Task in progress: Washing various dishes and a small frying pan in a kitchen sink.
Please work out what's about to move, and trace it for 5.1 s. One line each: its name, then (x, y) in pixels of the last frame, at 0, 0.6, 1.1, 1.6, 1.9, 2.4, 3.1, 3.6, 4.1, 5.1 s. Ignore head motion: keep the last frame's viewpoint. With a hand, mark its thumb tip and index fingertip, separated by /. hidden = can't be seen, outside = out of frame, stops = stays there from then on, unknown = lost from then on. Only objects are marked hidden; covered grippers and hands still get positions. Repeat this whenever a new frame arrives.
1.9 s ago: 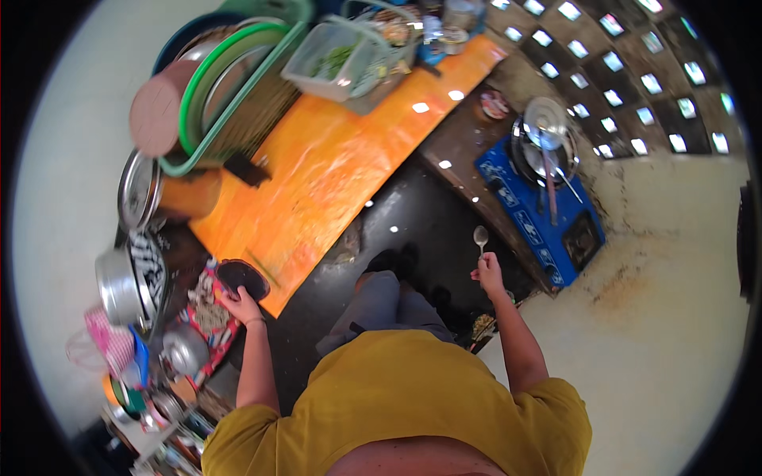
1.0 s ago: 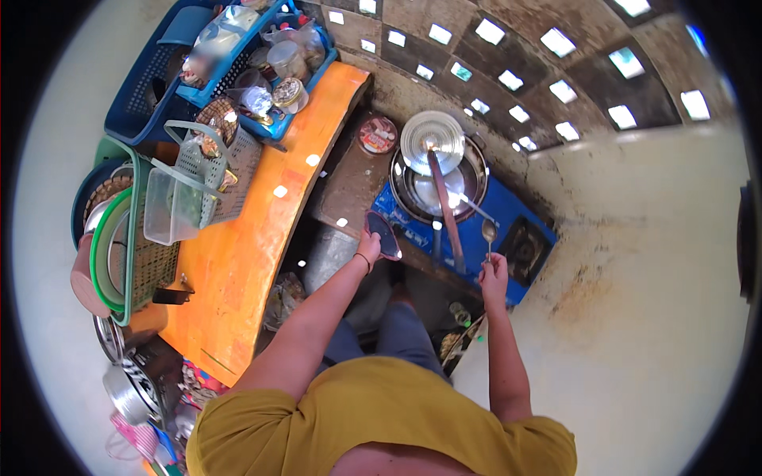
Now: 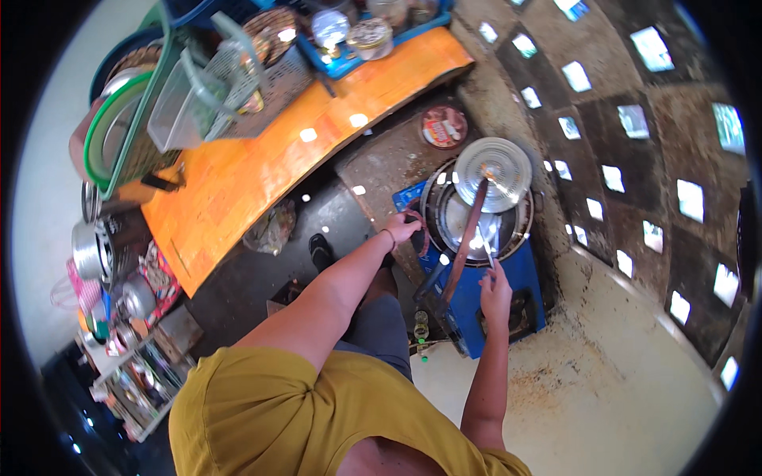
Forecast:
dark pot holder with red trim: (417, 231) (392, 243) (293, 288) (222, 338) (210, 357) (213, 391) (218, 405) (217, 420) (217, 433) (203, 450)
small metal spoon: (489, 250) (481, 232) hidden hidden hidden hidden hidden hidden hidden hidden
wok stacked with small frying pan and ladle: (476, 214) (454, 214) (318, 234) (191, 294) (171, 327) (176, 379) (194, 402) (202, 422) (209, 437) (192, 449)
metal skimmer with wooden handle: (488, 180) (463, 174) (300, 189) (169, 281) (155, 332) (167, 392) (192, 414) (204, 433) (212, 445) (193, 455)
left hand: (420, 225)/(421, 222) (392, 237)/(395, 234) (290, 280)/(290, 279) (218, 336)/(217, 334) (208, 358)/(206, 356) (210, 395)/(210, 394) (217, 409)/(218, 409) (218, 422)/(219, 423) (218, 435)/(220, 437) (203, 451)/(204, 451)
right hand: (490, 278)/(496, 262) (571, 308)/(583, 295) (513, 290)/(528, 266) (253, 253)/(242, 227) (181, 212)/(171, 194) (123, 224)/(118, 217) (133, 302)/(130, 300) (148, 331)/(148, 330) (165, 389)/(166, 391) unknown

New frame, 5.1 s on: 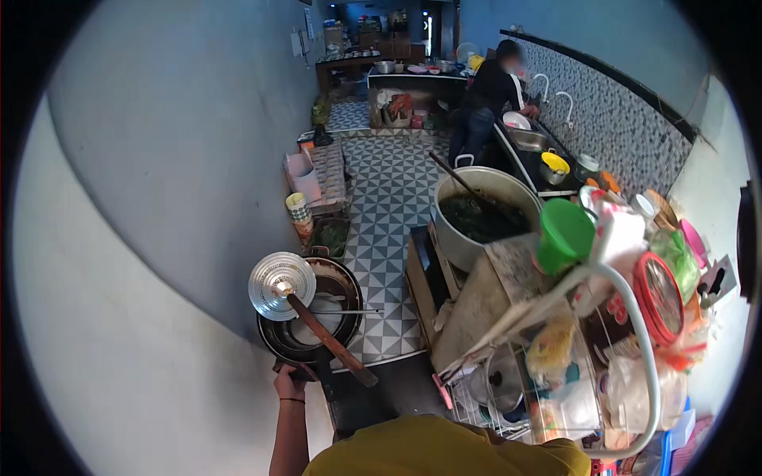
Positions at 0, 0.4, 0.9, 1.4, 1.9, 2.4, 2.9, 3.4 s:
dark pot holder with red trim: (298, 371) (290, 266) (319, 200) (362, 157) (417, 131) (466, 117) (497, 120) (499, 129)
wok stacked with small frying pan and ladle: (310, 311) (316, 222) (347, 173) (392, 142) (445, 126) (488, 113) (513, 117) (513, 126)
metal skimmer with wooden handle: (285, 289) (302, 202) (339, 156) (389, 129) (447, 115) (489, 105) (515, 110) (516, 120)
left hand: (294, 370)/(291, 365) (286, 261)/(285, 259) (316, 195)/(316, 194) (362, 152)/(362, 151) (418, 129)/(418, 129) (467, 115)/(467, 114) (496, 117)/(496, 118) (499, 124)/(500, 127)

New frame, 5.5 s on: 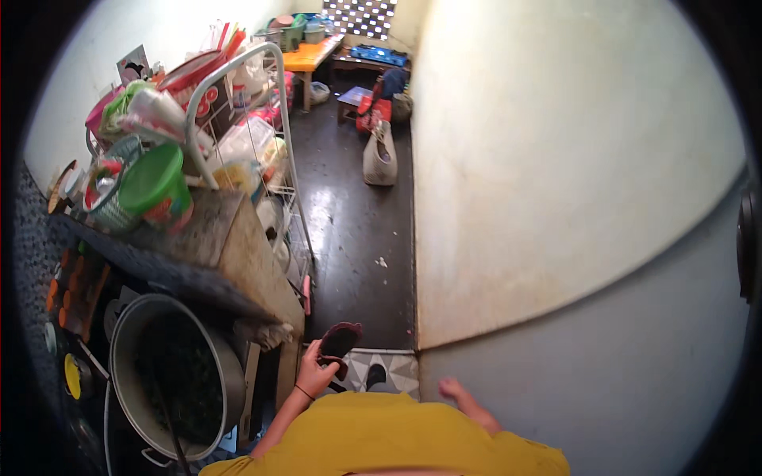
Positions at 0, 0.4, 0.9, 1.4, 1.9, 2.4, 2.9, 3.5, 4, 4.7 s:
dark pot holder with red trim: (338, 343) (344, 231) (390, 153) (336, 89) (344, 84) (350, 67) (339, 28) hidden hidden hidden
left hand: (334, 363)/(332, 345) (335, 245)/(327, 227) (321, 158)/(317, 150) (299, 118)/(296, 115) (281, 97)/(279, 97) (284, 74)/(283, 74) (286, 79)/(286, 80) (292, 75)/(290, 77) (329, 86)/(329, 91) (359, 123)/(358, 127)
right hand: (434, 384)/(433, 390) (365, 222)/(352, 222) (392, 151)/(392, 152) (341, 88)/(340, 89) (345, 82)/(346, 84) (352, 65)/(352, 66) (339, 28)/(343, 26) (331, 29)/(332, 28) (341, 74)/(339, 75) (297, 99)/(296, 101)

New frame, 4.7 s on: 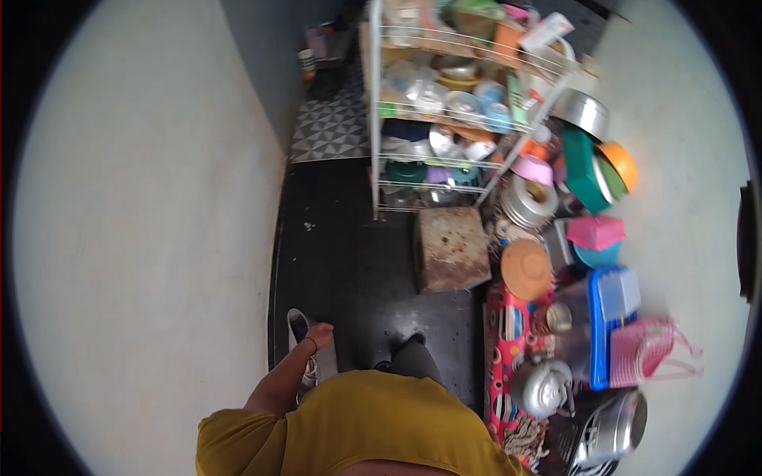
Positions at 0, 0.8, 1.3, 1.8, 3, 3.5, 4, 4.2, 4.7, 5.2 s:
crumpled black plastic bag: hidden hidden hidden hidden (502, 46) (502, 46) (505, 47) (505, 50) (507, 51) (512, 60)
left hand: (330, 335)/(331, 334) (270, 286)/(271, 285) (255, 130)/(258, 135) (266, 117)/(267, 120) (350, 44)/(350, 47) (405, 23)/(405, 27) (436, 16)/(436, 19) stops
right hand: (470, 429)/(471, 428) (314, 144)/(315, 145) (334, 88)/(330, 93) (323, 50)/(321, 53) (429, 33)/(429, 35) (471, 36)/(472, 37) (504, 48)/(508, 49) (506, 51)/(510, 53) (522, 49)/(525, 49) (516, 65)/(519, 67)

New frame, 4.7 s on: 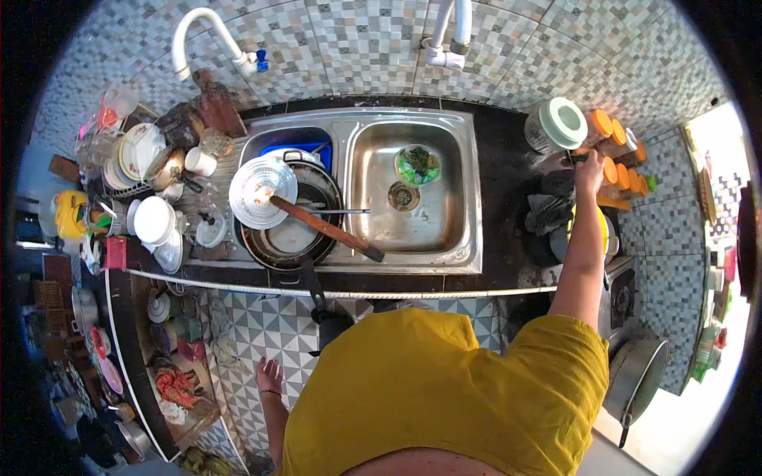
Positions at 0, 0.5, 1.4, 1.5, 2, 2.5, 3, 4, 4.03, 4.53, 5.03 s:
metal skimmer with wooden handle: (267, 195) (267, 195) (267, 195) (267, 195) (269, 196) (255, 147) (261, 157) (252, 167) (252, 166) (246, 159) (262, 162)
crumpled black plastic bag: (555, 200) (569, 193) (560, 186) stops
small green dish soap bowl: (417, 165) (417, 165) (425, 216) (422, 226) stops
left hand: (262, 362)/(264, 356) (262, 372)/(266, 369) (289, 255)/(288, 245) (304, 236)/(302, 235) (325, 215)/(317, 223) (292, 204)/(289, 206) (276, 217)/(269, 224) (258, 223)/(250, 229) (257, 224)/(249, 230) (253, 223)/(245, 229) (260, 218)/(264, 224)
right hand: (579, 163)/(586, 158) (559, 181)/(562, 176) (437, 237)/(439, 236) (436, 241)/(438, 238) (280, 70)/(270, 53) (271, 105)/(269, 98) (220, 126)/(228, 134) (227, 128)/(237, 134) (228, 127)/(237, 133) (242, 133)/(250, 138) (225, 141)/(232, 145)

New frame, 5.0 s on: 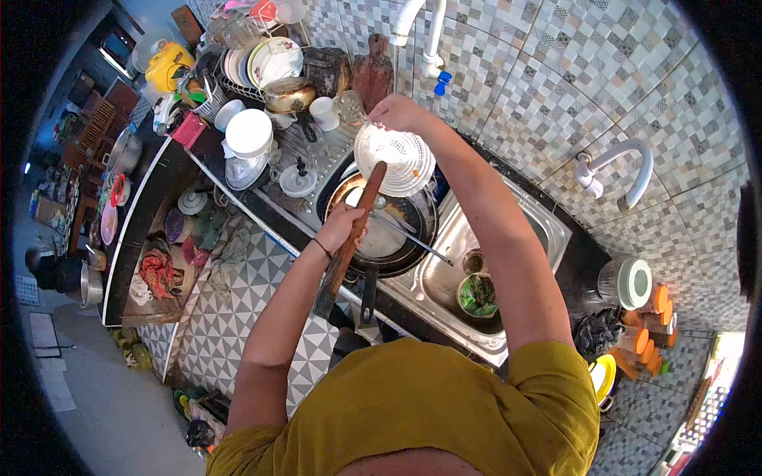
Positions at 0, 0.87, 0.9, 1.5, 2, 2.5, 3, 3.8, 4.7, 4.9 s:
metal skimmer with wooden handle: (391, 159) (346, 172) (349, 173) (403, 181) (409, 179) (391, 185) (385, 186) (386, 189) (392, 189) (393, 189)
left hand: (361, 208)/(360, 216) (320, 238)/(311, 239) (321, 240)/(313, 240) (360, 241)/(353, 241) (364, 239)/(360, 241) (350, 247)/(345, 250) (344, 250)/(340, 250) (348, 251)/(343, 254) stops
right hand: (371, 118)/(373, 124) (386, 138)/(380, 138) (393, 139)/(389, 139) (465, 301)/(467, 283) (462, 297)/(468, 282) (461, 295)/(466, 282) (464, 297)/(467, 284) (481, 297)/(485, 281) (485, 290)/(480, 284) (485, 289)/(483, 282)

